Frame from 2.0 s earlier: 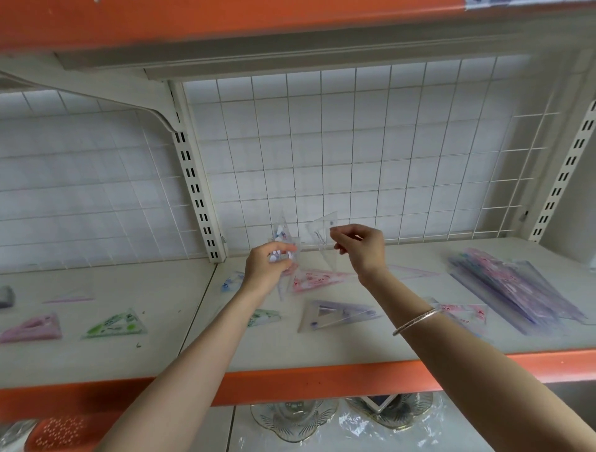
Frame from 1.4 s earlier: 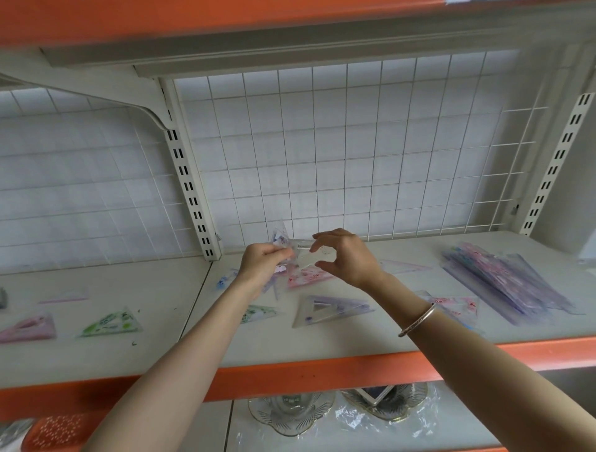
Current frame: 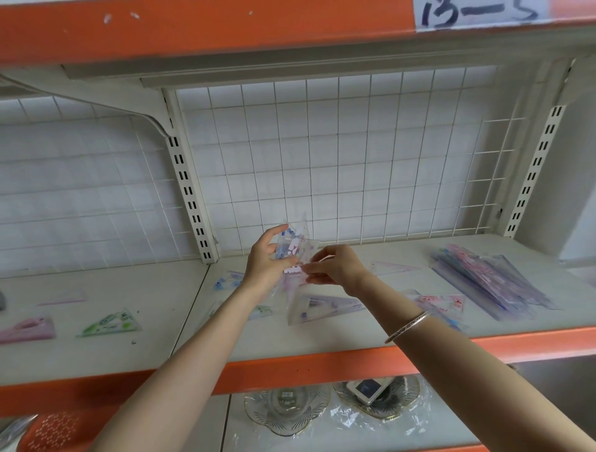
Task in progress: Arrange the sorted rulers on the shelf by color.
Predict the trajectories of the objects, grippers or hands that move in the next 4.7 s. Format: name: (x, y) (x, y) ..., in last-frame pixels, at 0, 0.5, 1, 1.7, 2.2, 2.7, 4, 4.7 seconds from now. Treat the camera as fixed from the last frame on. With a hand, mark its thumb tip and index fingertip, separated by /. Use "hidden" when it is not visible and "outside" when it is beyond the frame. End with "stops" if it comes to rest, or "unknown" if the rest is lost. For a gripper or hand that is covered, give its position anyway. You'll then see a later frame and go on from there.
clear pink-print triangle ruler: (295, 255) (306, 258) (308, 257) (306, 244) (300, 271) (296, 279) stops
clear purple-print triangle ruler: hidden hidden hidden hidden hidden (282, 243) (313, 263) (323, 305)
clear blue-print triangle ruler: (287, 241) (286, 244) (296, 235) (276, 239) (259, 233) (265, 239) (294, 245) (284, 248)
left hand: (296, 260)/(288, 227) (298, 256)/(288, 228) (300, 251)/(303, 244) (286, 247)/(285, 245) (255, 247)/(269, 240) (269, 251)/(272, 233) (301, 252)/(303, 258) (273, 261)/(289, 238)
right hand: (301, 270)/(311, 264) (318, 273)/(318, 259) (318, 250)/(321, 251) (317, 256)/(314, 231) (313, 277)/(310, 262) (296, 255)/(300, 243) (328, 271)/(320, 257) (327, 308)/(318, 290)

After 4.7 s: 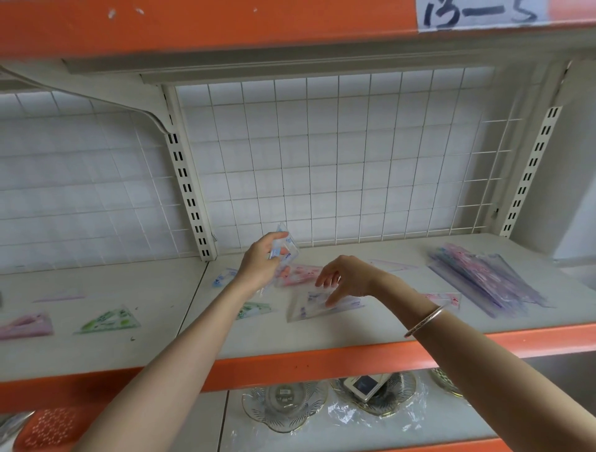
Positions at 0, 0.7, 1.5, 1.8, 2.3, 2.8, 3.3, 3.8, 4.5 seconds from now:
clear purple-print triangle ruler: hidden (297, 262) (303, 252) (306, 245) (320, 302) (311, 308) stops
clear blue-print triangle ruler: (283, 246) (290, 248) (280, 239) (283, 238) (269, 244) (277, 246) (270, 248) (237, 268) (233, 278)
left hand: (272, 259)/(288, 236) (296, 270)/(284, 226) (290, 259)/(278, 235) (293, 254)/(282, 234) (271, 258)/(266, 243) (278, 255)/(271, 246) (277, 254)/(257, 243) (210, 260)/(213, 260) (199, 267)/(205, 277)
right hand: (326, 306)/(317, 287) (314, 263)/(316, 265) (296, 271)/(320, 248) (311, 263)/(318, 242) (330, 298)/(318, 276) (311, 285)/(310, 269) (284, 273)/(291, 252) (260, 269)/(253, 256) (242, 284)/(249, 274)

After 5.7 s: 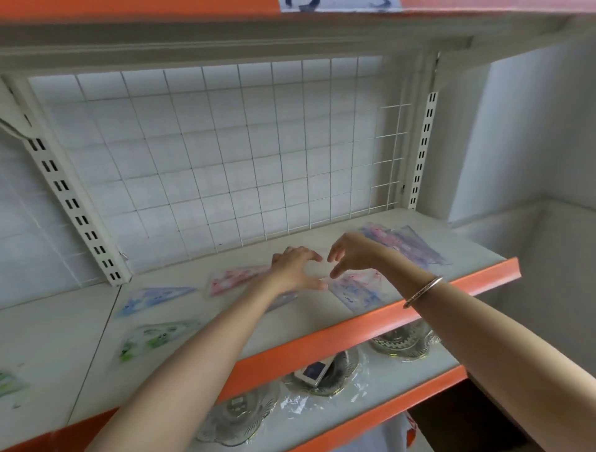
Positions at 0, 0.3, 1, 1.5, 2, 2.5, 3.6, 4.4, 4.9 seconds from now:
clear pink-print triangle ruler: (363, 279) (363, 279) (354, 279) (316, 240) (258, 258) (227, 252) (211, 246) (206, 251) (215, 273)
clear blue-print triangle ruler: (356, 294) (356, 294) (350, 286) (300, 245) (241, 257) (175, 259) (173, 262) (187, 251) (197, 260)
left hand: (328, 285)/(322, 257) (353, 306)/(352, 267) (354, 298)/(343, 273) (309, 262)/(302, 248) (239, 280)/(234, 268) (189, 283)/(167, 277) (189, 273)/(179, 264) (200, 263)/(199, 257) (201, 279)/(198, 280)
right hand: (332, 277)/(329, 262) (359, 297)/(354, 272) (362, 297)/(363, 275) (320, 251)/(317, 230) (277, 249)/(276, 246) (261, 253)/(258, 250) (239, 262)/(243, 255) (227, 272)/(228, 267) (237, 265)/(214, 251)

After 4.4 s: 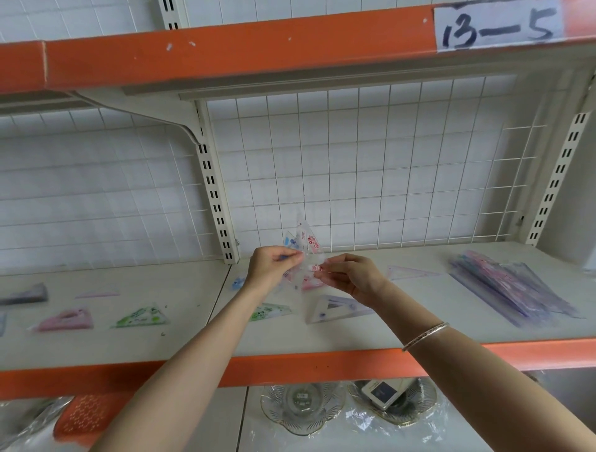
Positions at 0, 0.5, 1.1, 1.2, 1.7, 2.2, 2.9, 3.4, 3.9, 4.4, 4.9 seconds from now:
clear pink-print triangle ruler: (308, 248) (312, 270) (310, 268) (315, 274) (317, 278) stops
clear purple-print triangle ruler: hidden hidden hidden hidden hidden (283, 273) (300, 254) (314, 268) (339, 308) (338, 309) (334, 310)
clear blue-print triangle ruler: (291, 246) (297, 256) (257, 244) (259, 245) (270, 245) (280, 241) (277, 251) (295, 257) (294, 249) (298, 255) (297, 259)
left hand: (301, 258)/(300, 252) (300, 272)/(297, 272) (263, 253)/(267, 248) (262, 254)/(268, 250) (273, 255)/(280, 248) (289, 262)/(282, 255) (284, 263)/(285, 262) (299, 267)/(298, 271) (292, 259)/(301, 261) (285, 267)/(298, 269) (290, 268)/(294, 261)
right hand: (323, 270)/(325, 266) (331, 267)/(314, 250) (327, 267)/(329, 255) (331, 272)/(331, 259) (343, 270)/(338, 264) (288, 274)/(293, 274) (311, 266)/(325, 217) (328, 275)/(318, 255) (348, 299)/(342, 281) (352, 314)/(347, 302) (311, 269)/(314, 265)

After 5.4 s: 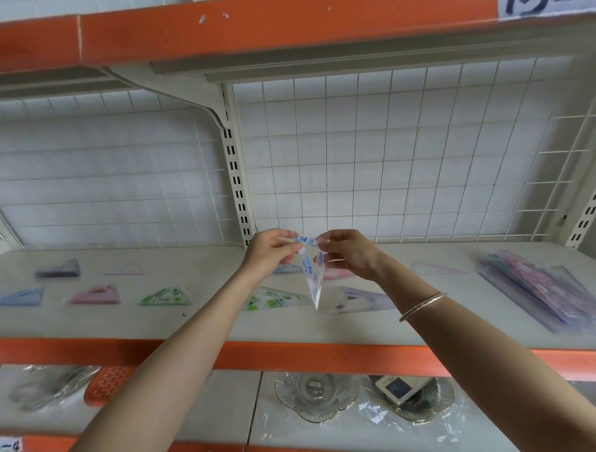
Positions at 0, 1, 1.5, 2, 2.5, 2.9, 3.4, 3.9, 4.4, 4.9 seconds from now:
clear blue-print triangle ruler: (311, 261) (289, 246) (268, 263) (265, 265) (279, 265) stops
left hand: (299, 247)/(298, 240) (258, 246)/(256, 243) (246, 256)/(243, 246) (244, 261)/(241, 251) (302, 250)/(300, 239) (422, 256)/(418, 242) (536, 277)/(522, 263) (514, 280)/(504, 265) (489, 288)/(492, 278) (488, 285)/(487, 270)
right hand: (318, 246)/(316, 246) (305, 252)/(305, 238) (281, 263)/(285, 253) (280, 267)/(284, 258) (340, 259)/(339, 246) (462, 263)/(460, 248) outside/(592, 264) (567, 277)/(562, 265) (508, 299)/(529, 265) (504, 282)/(510, 254)

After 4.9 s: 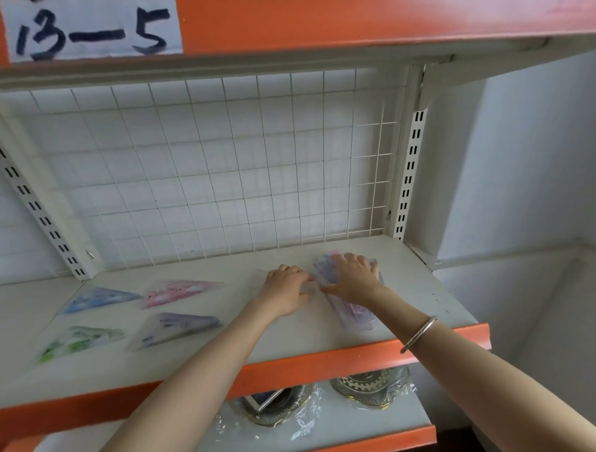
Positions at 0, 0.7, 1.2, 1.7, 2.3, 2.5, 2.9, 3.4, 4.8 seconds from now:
stack of pink triangle rulers: (173, 294) (173, 294) (180, 292) (183, 282) (179, 281) (179, 282) (180, 283) (175, 281) (183, 280)
left hand: (307, 290)/(313, 273) (171, 306)/(178, 283) (176, 303)/(177, 283) (171, 296)/(185, 266) (175, 288)/(183, 269) (172, 287)/(181, 276) (169, 278)/(166, 276) (171, 280)/(175, 276) (160, 293)/(160, 287)
right hand: (318, 285)/(331, 255) (203, 292)/(203, 266) (203, 294)/(205, 279) (198, 291)/(201, 276) (188, 287)/(186, 284) (182, 290)/(191, 288) (193, 282)/(197, 278) (192, 304)/(192, 293) (211, 286)/(211, 277)

